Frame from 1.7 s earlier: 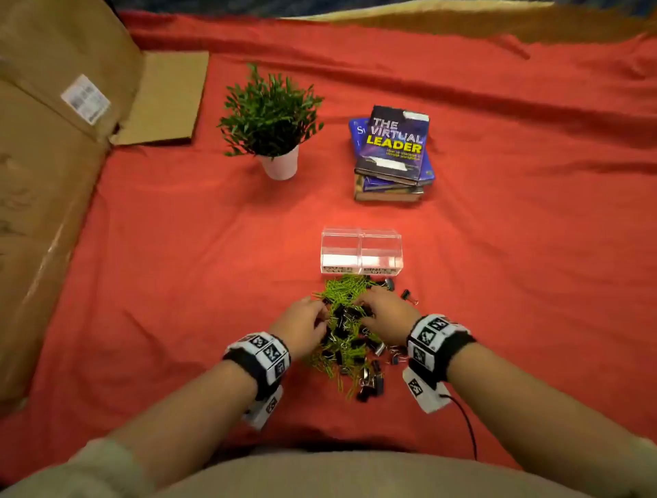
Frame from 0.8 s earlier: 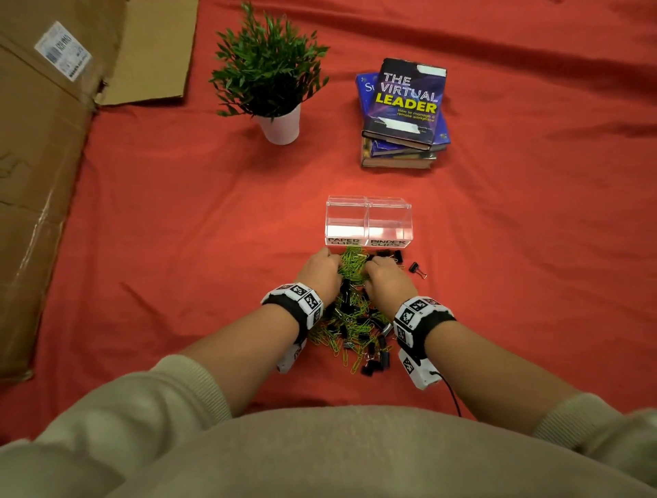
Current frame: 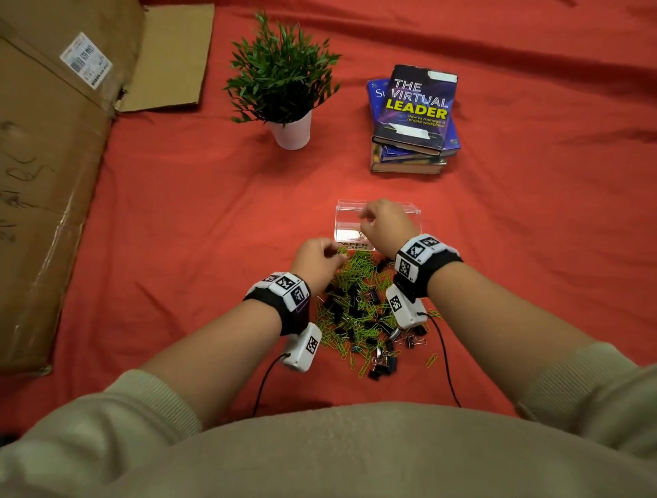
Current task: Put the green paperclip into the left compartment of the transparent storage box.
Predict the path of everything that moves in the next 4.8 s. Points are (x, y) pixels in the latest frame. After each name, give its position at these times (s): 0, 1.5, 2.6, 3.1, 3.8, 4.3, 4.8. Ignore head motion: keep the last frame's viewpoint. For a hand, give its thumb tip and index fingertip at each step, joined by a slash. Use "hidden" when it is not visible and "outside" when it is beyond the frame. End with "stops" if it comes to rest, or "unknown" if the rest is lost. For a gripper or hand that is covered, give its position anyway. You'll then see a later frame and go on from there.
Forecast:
bunch of green paperclips: hidden hidden hidden hidden (375, 259) (358, 221) hidden
left hand: (347, 256)/(345, 253) (347, 274)/(348, 267) (353, 217)/(353, 215) (358, 242)/(362, 238) (349, 272)/(351, 269) (343, 273)/(340, 272) (348, 218)/(346, 216)
right hand: (364, 222)/(360, 218) (369, 279)/(368, 276) (374, 251)/(366, 250) (379, 276)/(372, 267) (377, 266)/(379, 264) (358, 226)/(361, 221) (395, 292)/(381, 273)

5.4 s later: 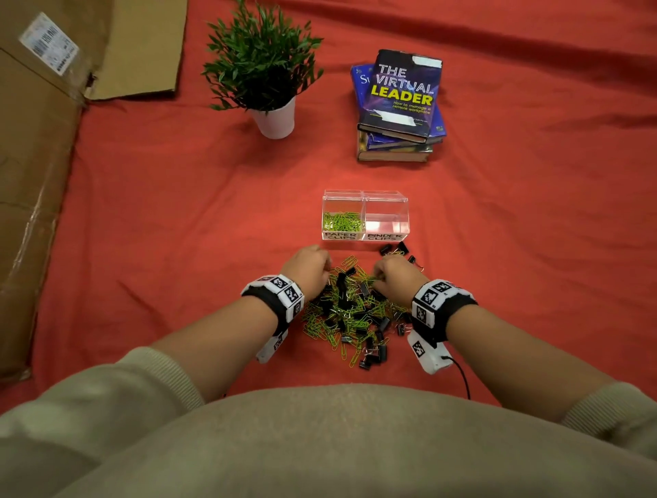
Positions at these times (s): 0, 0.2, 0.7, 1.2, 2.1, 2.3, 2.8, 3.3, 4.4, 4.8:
green paperclip: hidden hidden hidden hidden hidden hidden hidden hidden (358, 265) (358, 215)
left hand: (327, 269)/(330, 264) (337, 282)/(336, 261) (332, 276)/(333, 271) (333, 281)/(338, 270) (310, 273)/(318, 264) (311, 273)/(313, 262) (330, 281)/(329, 273) (324, 268)/(323, 270) (336, 241)/(345, 241) (323, 263)/(336, 257)
right hand: (377, 282)/(377, 284) (374, 277)/(374, 276) (360, 226)/(363, 228) (350, 246)/(344, 250) (350, 288)/(338, 260) (346, 286)/(339, 274) (351, 270)/(351, 274) (345, 221)/(341, 214) (363, 267)/(362, 269) (359, 219)/(360, 220)

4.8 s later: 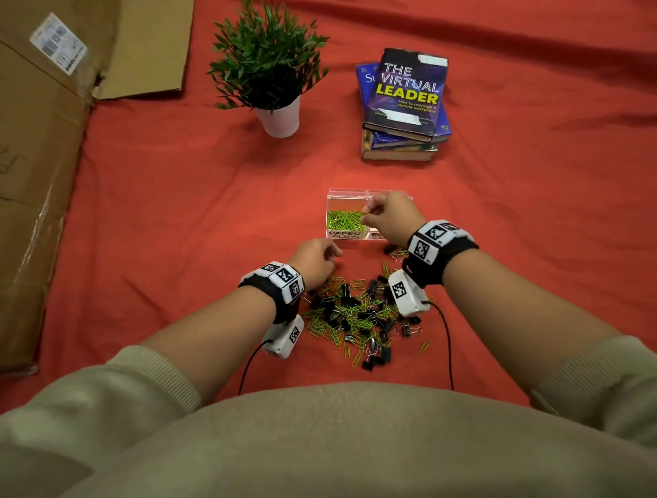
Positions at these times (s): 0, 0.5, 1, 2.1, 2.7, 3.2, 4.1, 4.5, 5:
left hand: (327, 262)/(340, 256) (329, 247)/(340, 240) (326, 265)/(341, 262) (333, 275)/(334, 273) (337, 224)/(339, 225) (335, 234)/(339, 232) (329, 293)/(318, 277) (324, 285)/(321, 279) (320, 266)/(319, 266)
right hand: (363, 218)/(364, 219) (356, 265)/(350, 267) (355, 287)/(360, 279) (351, 295)/(363, 295) (358, 300)/(353, 292) (371, 288)/(368, 283) (342, 289)/(346, 276) (341, 301)/(341, 294) (346, 255)/(348, 259)

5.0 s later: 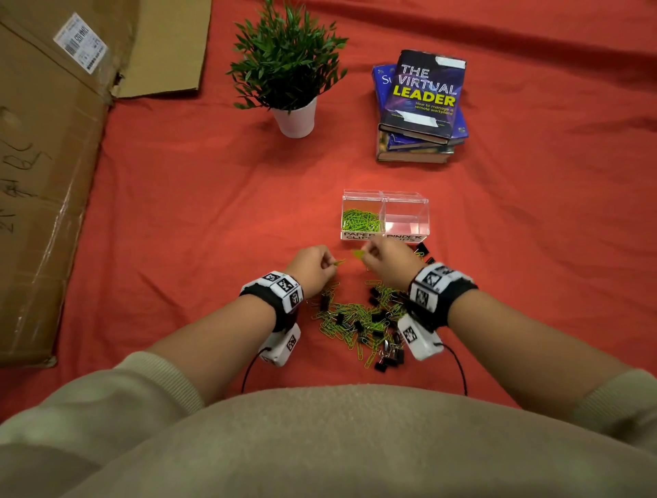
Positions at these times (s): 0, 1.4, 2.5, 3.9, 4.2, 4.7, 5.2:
left hand: (334, 267)/(334, 266) (309, 294)/(311, 283) (337, 307)/(336, 276) (327, 289)/(325, 285) (341, 237)/(344, 236) (361, 221)/(364, 209) (329, 321)/(335, 309)
right hand: (362, 256)/(363, 260) (325, 307)/(329, 291) (367, 281)/(363, 266) (363, 217)/(367, 213) (370, 233)/(367, 235) (348, 311)/(355, 302) (358, 302)/(356, 303)

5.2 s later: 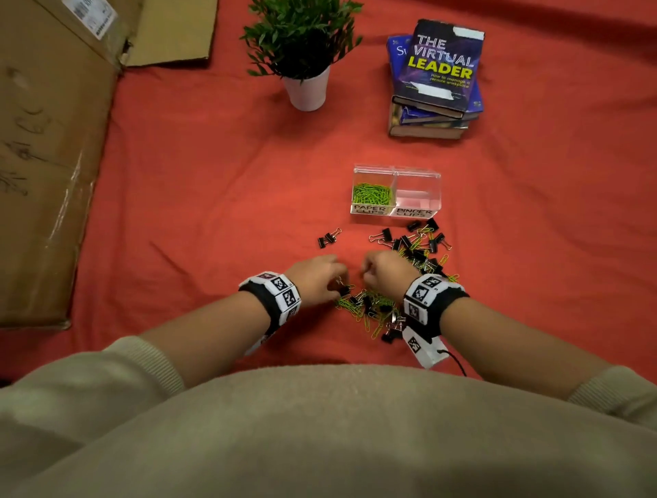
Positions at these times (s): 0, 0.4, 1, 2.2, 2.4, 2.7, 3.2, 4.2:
black binder clip: (343, 290) (353, 271) (358, 237) stops
left hand: (338, 292)/(344, 281) (355, 276)/(351, 265) (343, 298)/(339, 268) (331, 281)/(333, 274) (330, 285)/(332, 275) (330, 280)/(334, 278) (371, 193)/(375, 191) (340, 299)/(348, 280)
right hand: (367, 274)/(364, 276) (395, 243)/(386, 247) (366, 297)/(361, 291) (351, 294)/(350, 282) (359, 272)/(361, 273) (373, 185)/(376, 192) (397, 212)/(386, 212) (386, 289)/(361, 285)

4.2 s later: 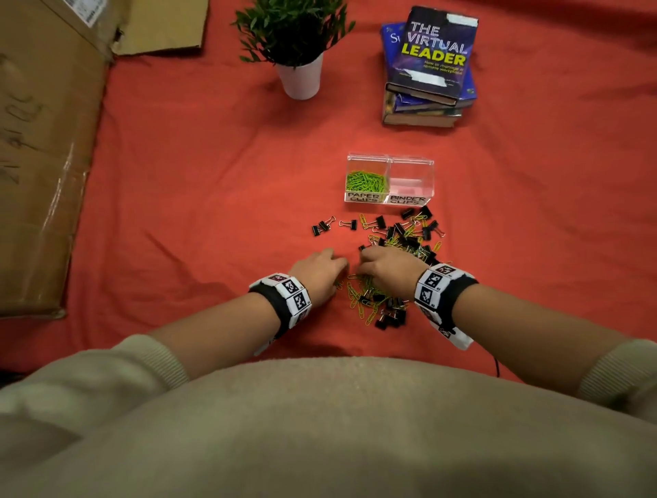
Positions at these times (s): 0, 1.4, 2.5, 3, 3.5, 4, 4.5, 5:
left hand: (334, 286)/(342, 268) (338, 229)/(342, 230) (353, 254)/(349, 240) (341, 247)/(342, 243) (335, 275)/(325, 271) (338, 265)/(338, 264) (363, 291)/(365, 286) (364, 291)/(358, 280)
right hand: (379, 276)/(355, 272) (365, 177)/(365, 175) (377, 240)/(382, 235) (375, 210)/(365, 218) (372, 221)/(375, 224) (391, 233)/(387, 236) (399, 263)/(389, 263) (385, 276)/(388, 260)

